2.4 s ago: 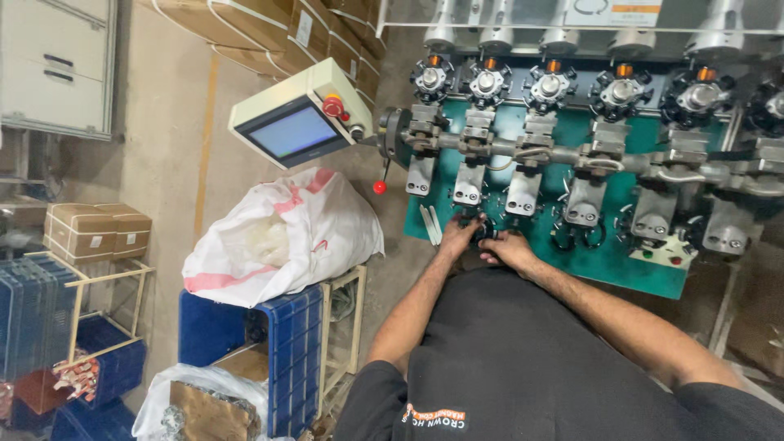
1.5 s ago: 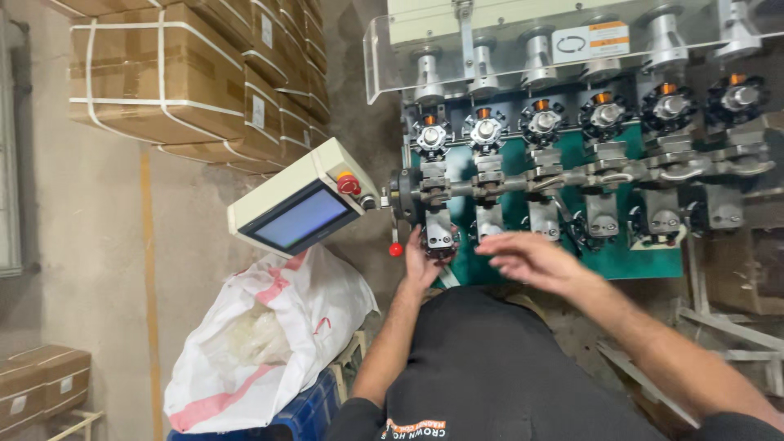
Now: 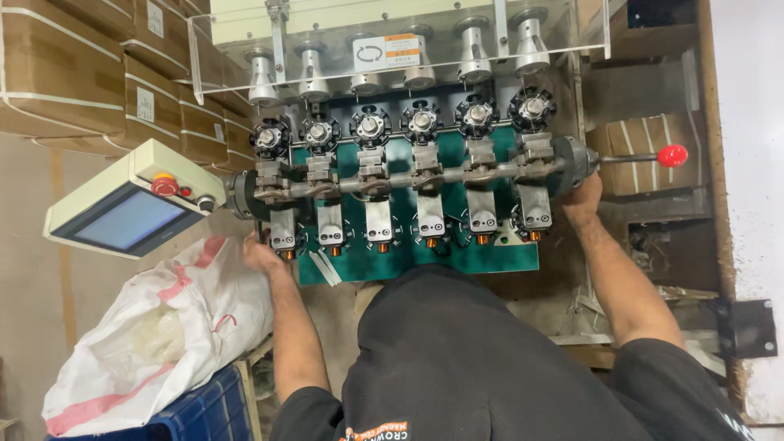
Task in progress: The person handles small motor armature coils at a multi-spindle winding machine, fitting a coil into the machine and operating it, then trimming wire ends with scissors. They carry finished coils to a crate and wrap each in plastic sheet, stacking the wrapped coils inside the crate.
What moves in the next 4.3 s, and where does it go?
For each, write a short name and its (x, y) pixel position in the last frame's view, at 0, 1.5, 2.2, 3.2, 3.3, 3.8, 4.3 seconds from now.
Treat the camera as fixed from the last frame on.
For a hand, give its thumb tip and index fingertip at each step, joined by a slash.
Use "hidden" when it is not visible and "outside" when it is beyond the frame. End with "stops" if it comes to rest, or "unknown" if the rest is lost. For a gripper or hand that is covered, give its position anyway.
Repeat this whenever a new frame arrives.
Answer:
roll of white tape: hidden (322, 248) (349, 315) (340, 305) (343, 311) (341, 311) (335, 308)
left hand: (243, 224)/(250, 216) (292, 256)/(315, 259) (358, 306)/(359, 309) (353, 286)/(351, 282) (345, 258)/(336, 256) (351, 280)/(342, 269) (339, 255)/(323, 243)
right hand: (558, 160)/(566, 148) (315, 254)/(323, 250) (342, 303)/(353, 291) (338, 285)/(342, 274) (338, 284)/(343, 282) (342, 287)/(336, 284) (332, 280)/(333, 280)

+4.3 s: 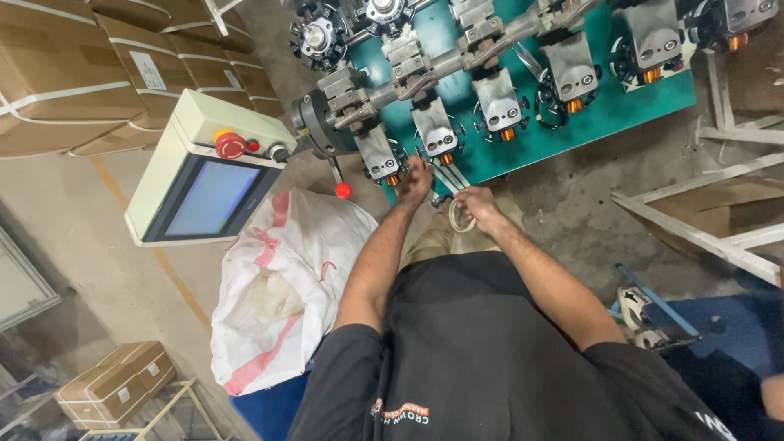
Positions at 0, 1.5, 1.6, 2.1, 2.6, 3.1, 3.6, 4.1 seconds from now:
black-handled scissors: (543, 92) (543, 92) (543, 92) (543, 92) (543, 92) (545, 91) (550, 131) outside
roll of white tape: (461, 216) (464, 218) (460, 217) (454, 219) (479, 226) (482, 126) stops
left hand: (439, 158)/(417, 149) (436, 168)/(421, 159) (448, 192)/(439, 190) (417, 164)/(410, 166) (407, 168)/(399, 155) (370, 250)/(370, 259) (396, 211)/(402, 211) (594, 153)/(598, 147)
right hand: (447, 186)/(447, 186) (454, 193)/(449, 192) (453, 199)/(444, 196) (437, 195)/(437, 196) (461, 202)/(454, 202) (503, 123)/(510, 108) (527, 142)/(532, 153) outside

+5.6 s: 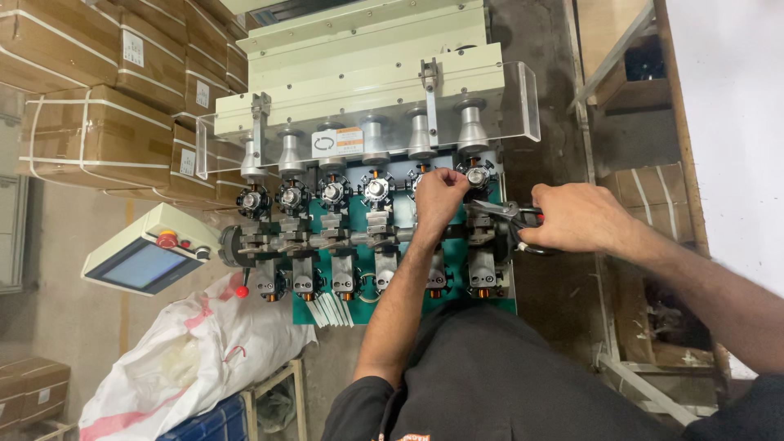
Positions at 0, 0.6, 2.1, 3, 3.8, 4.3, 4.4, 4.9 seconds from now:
black-handled scissors: (514, 218) (515, 227) (453, 232) (409, 225) (409, 227) (347, 233) (353, 236) (378, 237)
left hand: (464, 181)/(462, 183) (459, 183)/(458, 181) (422, 178)/(422, 176) (374, 200)/(371, 201) (355, 208)/(359, 198) (329, 186)/(331, 183) (321, 184)/(324, 182) (315, 220)/(320, 210)
right hand: (528, 235)/(547, 211) (522, 240)/(537, 226) (459, 244)/(474, 232) (416, 238)/(431, 218) (415, 240)/(432, 225) (352, 244)/(370, 229) (359, 249)/(376, 236) (385, 247)/(398, 230)

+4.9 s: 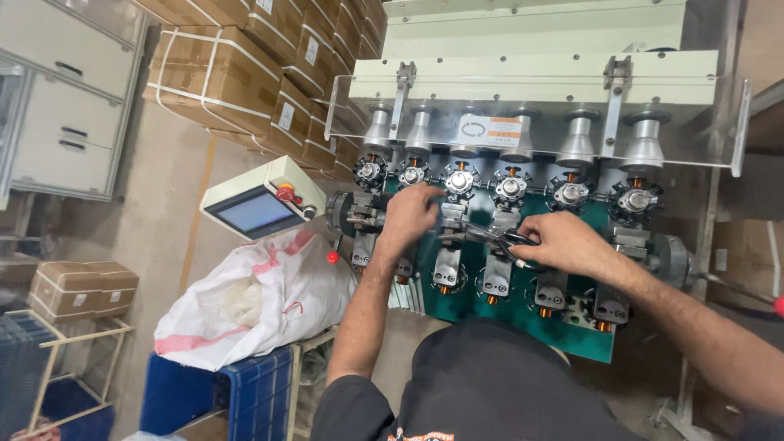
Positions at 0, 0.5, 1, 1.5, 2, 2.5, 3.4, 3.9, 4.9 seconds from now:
black armature coil with copper winding: (360, 265) (360, 265) (360, 265) (360, 265) (360, 265) (360, 265) (360, 265) (360, 265) (370, 293)
black-handled scissors: (505, 239) (449, 220) (414, 222) (442, 243) (400, 222) (368, 225) (509, 350) (519, 312) (516, 308)
left hand: (436, 204)/(442, 195) (404, 187)/(402, 188) (410, 180)/(410, 177) (394, 200)/(398, 192) (362, 183)/(358, 184) (365, 164)/(367, 161) (364, 220)/(367, 214) (378, 278)/(380, 271) (376, 274)/(375, 267)
right hand: (514, 252)/(527, 236) (450, 236)/(475, 224) (422, 235)/(444, 227) (450, 261)/(466, 249) (404, 241)/(422, 217) (374, 241)/(392, 231) (511, 364)/(521, 352) (505, 310)/(525, 313) (393, 265)/(384, 287)

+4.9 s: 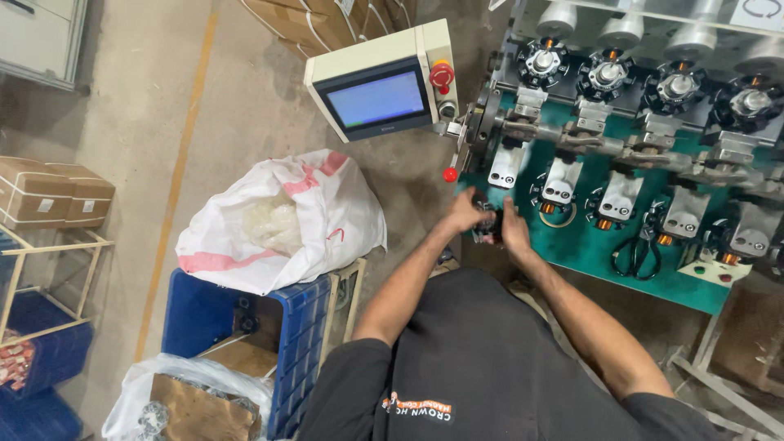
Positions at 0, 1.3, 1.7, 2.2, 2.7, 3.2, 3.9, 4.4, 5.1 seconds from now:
black armature coil with copper winding: (486, 219) (529, 231) (521, 227) (473, 253) (498, 239) (545, 240) (518, 213) (519, 209) (519, 203)
black armature coil with copper winding: (554, 198) (554, 198) (554, 198) (554, 198) (554, 198) (554, 198) (554, 198) (546, 206) (540, 254)
strip of white tape: hidden hidden hidden (516, 229) (521, 239) (565, 234) hidden hidden hidden
left hand: (499, 198)/(492, 190) (501, 206)/(527, 214) (524, 223)/(523, 216) (480, 247)/(482, 243) (510, 244)/(507, 223) (554, 250)/(552, 210) (515, 186)/(520, 184) (539, 164)/(552, 164) (537, 255)/(541, 236)
right hand: (509, 191)/(485, 216) (547, 230)/(546, 222) (548, 265)/(551, 261) (511, 241)/(510, 245) (541, 252)/(546, 262) (582, 258)/(584, 234) (545, 218)/(532, 213) (576, 189)/(545, 194) (552, 233)/(545, 232)

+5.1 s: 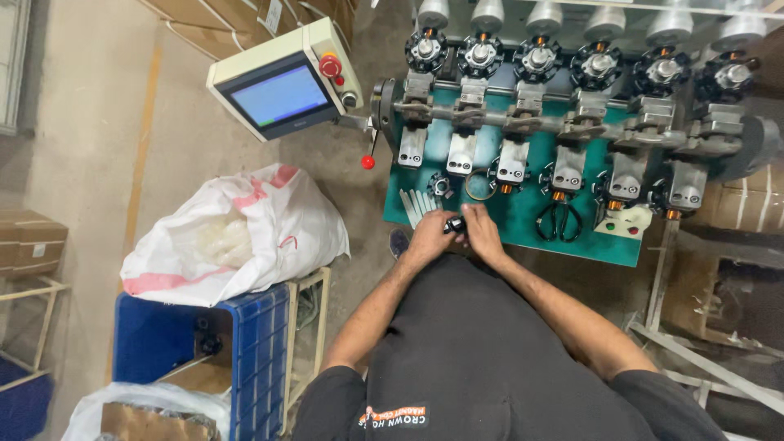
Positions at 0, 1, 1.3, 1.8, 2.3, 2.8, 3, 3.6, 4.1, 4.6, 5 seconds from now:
black armature coil with copper winding: (454, 225) (441, 200) (428, 201) (394, 236) (413, 216) (456, 222) (444, 211) (453, 213) (441, 208) (441, 190) (441, 190)
strip of white tape: hidden hidden hidden (437, 215) (435, 211) (457, 188) (464, 203) (469, 210) hidden hidden hidden
left hand: (456, 229)/(458, 210) (435, 191)/(440, 188) (431, 195)/(430, 189) (401, 229)/(400, 227) (422, 216)/(412, 197) (451, 233)/(458, 202) (452, 215)/(448, 190) (460, 223)/(463, 176) (434, 187)/(439, 185) (443, 188)/(449, 193) (492, 146)/(503, 143)
right hand: (465, 205)/(464, 207) (450, 201)/(448, 194) (454, 220)/(456, 219) (441, 221)/(441, 227) (454, 222)/(458, 229) (471, 193)/(473, 202) (483, 212)/(487, 220) (480, 227)/(481, 201) (447, 201)/(452, 202) (484, 204)/(475, 215) (532, 164)/(502, 177)

